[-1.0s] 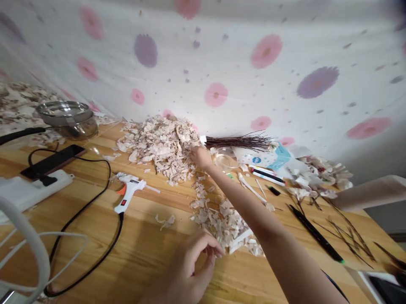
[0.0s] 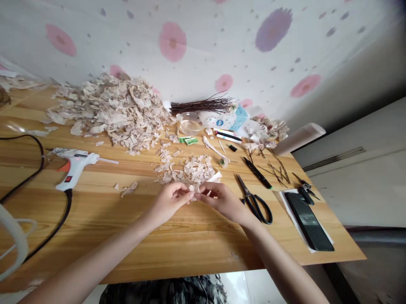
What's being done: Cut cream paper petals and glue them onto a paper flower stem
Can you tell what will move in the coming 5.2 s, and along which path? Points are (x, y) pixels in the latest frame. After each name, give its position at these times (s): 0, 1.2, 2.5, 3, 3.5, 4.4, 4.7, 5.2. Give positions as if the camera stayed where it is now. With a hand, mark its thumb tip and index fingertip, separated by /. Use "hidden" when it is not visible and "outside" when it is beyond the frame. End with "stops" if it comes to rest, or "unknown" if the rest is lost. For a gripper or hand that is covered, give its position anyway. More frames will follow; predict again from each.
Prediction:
black-handled scissors: (250, 198) (181, 200) (179, 202) (185, 204) (179, 204) (180, 211) (180, 210) (183, 209)
small cream paper petal: (193, 193) (156, 165) (161, 171) (168, 171) (168, 174) (167, 177) (165, 175) (164, 174)
left hand: (196, 193)/(191, 197) (161, 165)/(160, 171) (165, 172)/(164, 179) (170, 170)/(165, 175) (172, 174)/(167, 182) (169, 176)/(165, 185) stops
right hand: (194, 193)/(196, 199) (176, 209)/(169, 203) (174, 215)/(175, 218) (184, 214)/(176, 215) (179, 222)/(167, 213) (179, 229)/(169, 220) (182, 227)/(171, 224) (184, 221)/(181, 226)

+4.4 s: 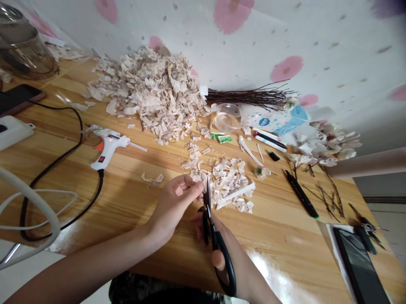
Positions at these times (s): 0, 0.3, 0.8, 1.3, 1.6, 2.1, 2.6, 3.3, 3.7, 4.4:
black-handled scissors: (211, 226) (213, 226) (218, 227) (222, 225) (221, 231) (226, 231) (226, 229) stops
small cream paper petal: (201, 182) (200, 180) (199, 178) (200, 177) (202, 179) (209, 190) (208, 190) (205, 183) (205, 184) (207, 187)
left hand: (205, 182)/(198, 191) (205, 183)/(198, 190) (205, 183)/(199, 187) (205, 179)/(198, 181) (206, 182)/(199, 184) (215, 195)/(207, 198) (211, 191)/(207, 195) (207, 184)/(202, 183) (207, 186)/(201, 183) (209, 189)/(205, 189)
right hand: (217, 260)/(194, 227) (222, 260)/(197, 234) (227, 254)/(208, 240) (227, 256)/(216, 242) (238, 272)/(214, 249) (237, 270)/(213, 243) (238, 269)/(221, 247) (232, 257)/(222, 245) (238, 266)/(220, 244) (231, 256)/(228, 247)

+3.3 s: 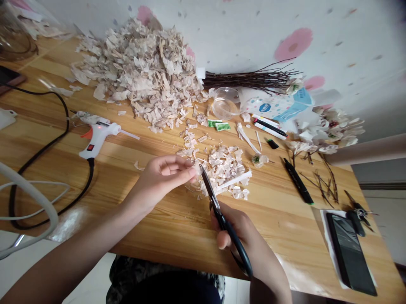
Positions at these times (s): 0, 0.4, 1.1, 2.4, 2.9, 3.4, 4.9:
black-handled scissors: (218, 214) (217, 216) (219, 214) (313, 188) (308, 190) (340, 199) (340, 199)
small cream paper petal: (197, 170) (197, 170) (199, 174) (201, 188) (198, 176) (195, 171) (207, 177)
paper flower with green center on a twig: (259, 160) (259, 160) (259, 160) (259, 160) (259, 160) (261, 155) (209, 164)
left hand: (198, 171)/(194, 170) (199, 173)/(193, 170) (201, 176)/(197, 176) (214, 188)/(207, 192) (214, 177)/(204, 181) (211, 173)/(201, 176) (221, 174)/(219, 177)
right hand: (221, 243)/(214, 230) (227, 251)/(212, 229) (220, 241)/(219, 233) (261, 181)/(256, 187) (284, 193)/(285, 194) (272, 155)/(267, 157) (216, 179)/(211, 180)

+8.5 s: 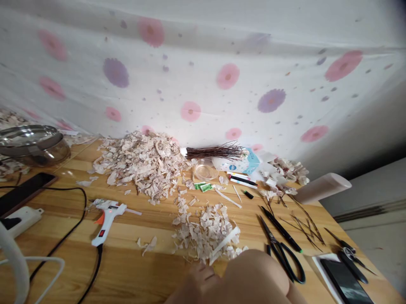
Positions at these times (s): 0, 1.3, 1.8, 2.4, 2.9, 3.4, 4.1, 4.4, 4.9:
black-handled scissors: (274, 243) (274, 243) (274, 243) (274, 243) (274, 243) (274, 243) (274, 243) (277, 247) (291, 248)
wide cream paper piece: hidden hidden hidden (188, 154) (219, 219) (207, 234) (208, 237) (202, 230) (205, 225)

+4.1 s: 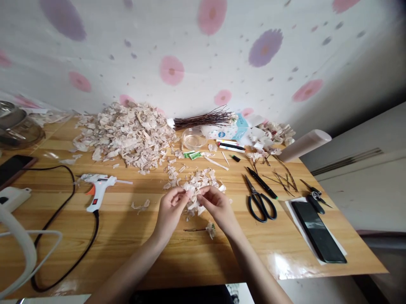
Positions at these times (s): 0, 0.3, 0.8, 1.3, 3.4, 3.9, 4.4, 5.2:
black-handled scissors: (256, 197) (254, 196) (264, 193) (193, 203) (200, 198) (195, 200) (193, 200) (193, 207)
wide cream paper piece: (192, 193) (187, 189) (187, 182) (178, 174) (174, 185) (185, 179) (183, 180) (178, 182)
left hand: (192, 192)/(190, 193) (190, 192)/(185, 192) (190, 185)/(188, 190) (182, 178)/(179, 183) (167, 187)/(164, 179) (188, 185)/(183, 189) (184, 184)/(183, 190) (176, 185)/(174, 185)
right hand: (195, 194)/(196, 195) (251, 198)/(255, 198) (245, 202)/(251, 205) (200, 220)/(189, 217) (207, 211)/(195, 223) (205, 211)/(190, 223) (203, 213)/(189, 226) (200, 223)/(193, 228)

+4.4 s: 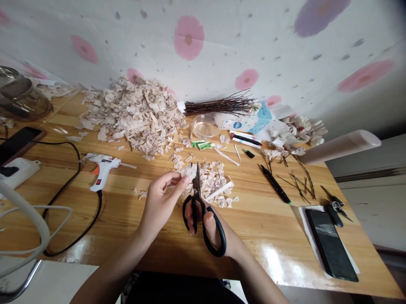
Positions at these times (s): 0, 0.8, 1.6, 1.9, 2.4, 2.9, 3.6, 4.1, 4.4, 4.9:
black-handled scissors: (199, 201) (199, 209) (199, 210) (198, 213) (199, 216) (200, 222) (198, 222) (202, 222) (206, 225) (216, 206)
wide cream paper piece: (189, 173) (183, 175) (177, 174) (175, 173) (177, 177) (180, 189) (180, 190) (178, 193) (179, 195) (186, 199)
left hand: (190, 178)/(187, 184) (180, 178)/(178, 177) (177, 176)/(176, 178) (177, 178)/(174, 177) (178, 182)/(178, 182) (184, 191)/(181, 196) (183, 196)/(181, 198) (181, 198)/(179, 199) (183, 199)/(178, 203) (190, 203)/(183, 206)
right hand: (208, 216)/(191, 223) (204, 228)/(195, 226) (197, 230)/(201, 226) (202, 237)/(200, 229) (208, 244)/(200, 232) (207, 253)/(195, 234) (208, 253)/(197, 237) (210, 256)/(206, 237) (198, 255)/(211, 239) (204, 212)/(212, 224)

